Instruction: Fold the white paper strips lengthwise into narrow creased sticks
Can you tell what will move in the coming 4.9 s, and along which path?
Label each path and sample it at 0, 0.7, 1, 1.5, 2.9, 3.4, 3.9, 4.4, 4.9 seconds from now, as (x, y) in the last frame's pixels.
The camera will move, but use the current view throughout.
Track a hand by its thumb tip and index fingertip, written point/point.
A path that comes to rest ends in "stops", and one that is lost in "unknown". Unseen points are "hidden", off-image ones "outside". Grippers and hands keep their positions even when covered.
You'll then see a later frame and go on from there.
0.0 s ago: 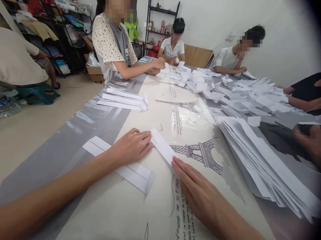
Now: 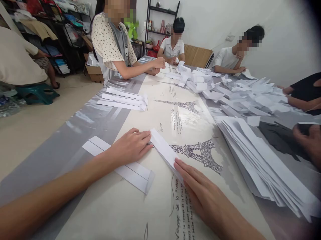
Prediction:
white paper strip: (177, 167) (179, 169) (180, 170) (180, 170) (161, 163) (163, 169) stops
left hand: (152, 145)/(151, 140) (152, 144)/(151, 140) (160, 146)/(150, 143) (163, 150)/(155, 137) (159, 154)/(153, 129) (159, 154)/(152, 128) (159, 154)/(152, 127) (159, 155)/(153, 128) (153, 136)/(150, 131)
right hand: (191, 182)/(174, 164) (197, 188)/(190, 183) (204, 199)/(182, 185) (203, 199)/(181, 187) (178, 227)/(158, 188) outside/(167, 226) (171, 182)/(159, 171) (180, 221)/(167, 203) (180, 232)/(168, 211)

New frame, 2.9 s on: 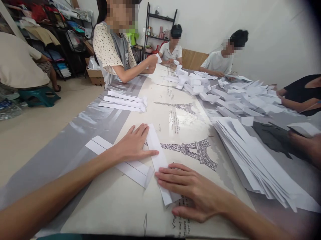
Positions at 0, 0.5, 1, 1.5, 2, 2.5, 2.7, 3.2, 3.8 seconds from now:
white paper strip: (160, 160) (161, 165) (160, 161) (160, 163) (160, 163) (159, 162) (160, 163) (160, 164) (167, 159)
left hand: (158, 152)/(152, 129) (157, 152)/(152, 128) (158, 152)/(151, 128) (158, 153)/(152, 128) (152, 135)/(149, 131) (151, 136)/(150, 128) (155, 143)/(150, 126) (157, 149)/(150, 125) (150, 141)/(150, 135)
right hand: (175, 217)/(156, 182) outside/(165, 214) (169, 176)/(158, 166) (177, 211)/(165, 196) (177, 220)/(166, 202) unknown

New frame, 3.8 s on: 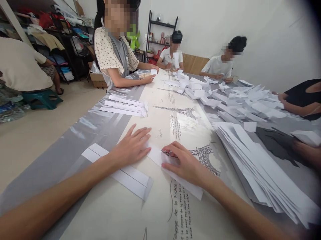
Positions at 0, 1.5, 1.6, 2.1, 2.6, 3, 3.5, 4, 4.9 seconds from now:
white paper strip: (168, 167) (165, 159) (165, 160) (165, 164) (168, 164) (168, 163) (164, 164) (159, 159) (153, 155)
left hand: (151, 147)/(151, 141) (151, 153)/(145, 158) (151, 150)/(144, 155) (152, 149)/(147, 151) (151, 149)/(148, 151) (152, 148)/(149, 150) (150, 147)/(149, 151) (144, 148)/(145, 151) (148, 152)/(142, 151)
right hand: (165, 163)/(164, 156) (172, 162)/(176, 170) (171, 163)/(175, 170) (170, 164)/(159, 159) (171, 162)/(162, 159) (165, 169)/(154, 162) (166, 166)/(153, 161) (163, 167)/(152, 162) (162, 165)/(151, 160)

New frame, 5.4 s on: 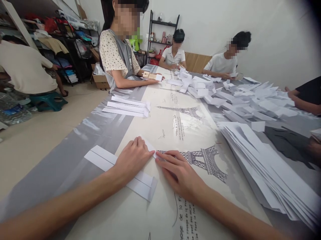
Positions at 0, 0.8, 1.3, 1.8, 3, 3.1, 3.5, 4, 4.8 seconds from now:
white paper strip: (156, 157) (154, 159) (154, 159) (154, 157) (152, 152) stops
left hand: (151, 150)/(143, 147) (148, 146)/(144, 131) (150, 146)/(144, 135) (156, 158)/(149, 138) (157, 157)/(147, 142) (157, 156)/(146, 141) (162, 162)/(147, 138) stops
right hand: (166, 167)/(154, 162) (164, 171)/(156, 168) (164, 173)/(156, 171) (165, 173)/(158, 172) (169, 172)/(166, 174) (170, 171)/(167, 172) (173, 171)/(170, 172) (175, 172)/(169, 175) (178, 189)/(178, 193)

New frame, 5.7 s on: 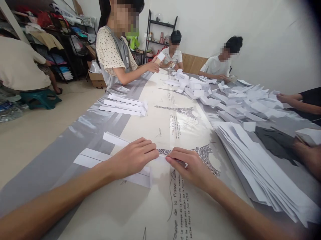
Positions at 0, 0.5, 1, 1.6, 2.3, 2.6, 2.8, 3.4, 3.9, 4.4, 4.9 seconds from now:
white paper strip: (140, 150) (154, 149) (154, 146) (156, 155) (149, 148) (155, 141) (154, 140) (157, 148) (152, 114) (151, 145) (153, 149)
left hand: (150, 151)/(152, 159) (141, 143)/(131, 149) (130, 137)/(124, 142) (140, 150)/(139, 154) (130, 144)/(123, 149) (128, 139)/(123, 144) (127, 137)/(120, 142) (143, 151)/(148, 147) (140, 132)/(135, 126) (157, 139)/(156, 131) (139, 121)/(140, 125)
right hand: (169, 159)/(171, 167) (180, 149)/(188, 159) (184, 147)/(189, 157) (179, 152)/(191, 163) (181, 146)/(191, 156) (191, 137)/(198, 147) (191, 137)/(197, 146) (180, 144)/(187, 154) (182, 142)/(173, 134) (160, 164)/(159, 166) (165, 163)/(166, 163)

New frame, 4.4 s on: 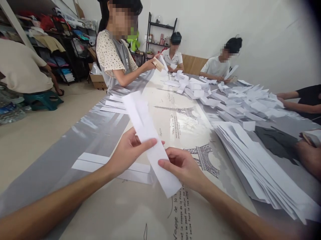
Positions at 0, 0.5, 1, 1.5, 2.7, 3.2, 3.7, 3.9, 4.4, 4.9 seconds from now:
white paper strip: (151, 143) (153, 148) (161, 163) (165, 172) (169, 155) (163, 161) (161, 165) (160, 169) (161, 172) (160, 172)
folded white paper strip with end flap: (113, 167) (113, 167) (113, 167) (113, 167) (113, 167) (142, 161) (145, 165) (144, 166) stops
left hand: (157, 138)/(156, 131) (140, 120)/(141, 125) (149, 134)/(148, 136) (157, 144)/(155, 146) (118, 144)/(115, 153) (146, 145)/(148, 139) (152, 147)/(155, 138) stops
right hand: (160, 162)/(159, 164) (166, 161)/(166, 162) (163, 158)/(164, 167) (163, 157)/(169, 170) (178, 157)/(187, 162) (164, 161)/(155, 153) (160, 167)/(152, 155) (160, 171)/(154, 160) (164, 166)/(156, 155) (158, 224)/(156, 207)

